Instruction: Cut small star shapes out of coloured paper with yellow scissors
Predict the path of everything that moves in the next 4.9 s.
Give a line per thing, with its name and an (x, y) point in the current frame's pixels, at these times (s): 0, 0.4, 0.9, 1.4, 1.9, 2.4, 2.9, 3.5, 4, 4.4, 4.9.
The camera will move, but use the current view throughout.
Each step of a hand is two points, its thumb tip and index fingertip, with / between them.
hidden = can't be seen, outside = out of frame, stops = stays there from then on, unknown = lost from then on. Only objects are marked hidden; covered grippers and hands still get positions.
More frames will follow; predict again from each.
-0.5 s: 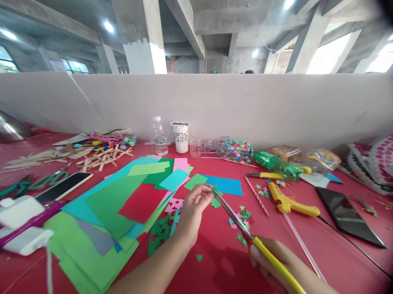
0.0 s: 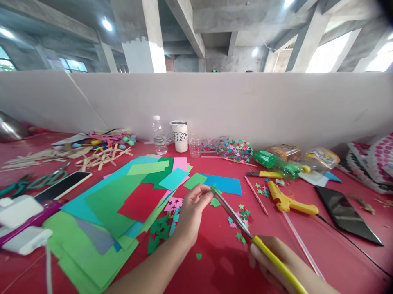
yellow-handled scissors: (253, 239) (253, 240) (253, 240) (253, 239) (253, 238) (256, 219) (268, 210) (252, 226) (254, 220) (254, 215) (254, 216)
green paper piece with star cutout: (216, 192) (215, 192) (216, 192) (217, 191) (217, 192) (242, 220) (258, 204) (243, 221) (198, 197) hidden hidden
left hand: (212, 192)/(213, 195) (212, 193)/(213, 196) (212, 193)/(214, 196) (213, 194)/(214, 196) (213, 193)/(216, 196) (237, 218)/(238, 221) (238, 224)/(245, 226) (236, 221)/(239, 227) (192, 196)/(190, 202) (219, 211)/(218, 204) (210, 195)/(213, 201)
right hand: (249, 243)/(252, 267) (252, 250)/(251, 263) (253, 250)/(245, 252) (244, 246)/(255, 269) (241, 244)/(261, 261) (252, 230)/(262, 236) (266, 216)/(277, 221) (249, 233)/(262, 236) (252, 223)/(265, 228) (252, 222)/(265, 227) (255, 225)/(266, 229)

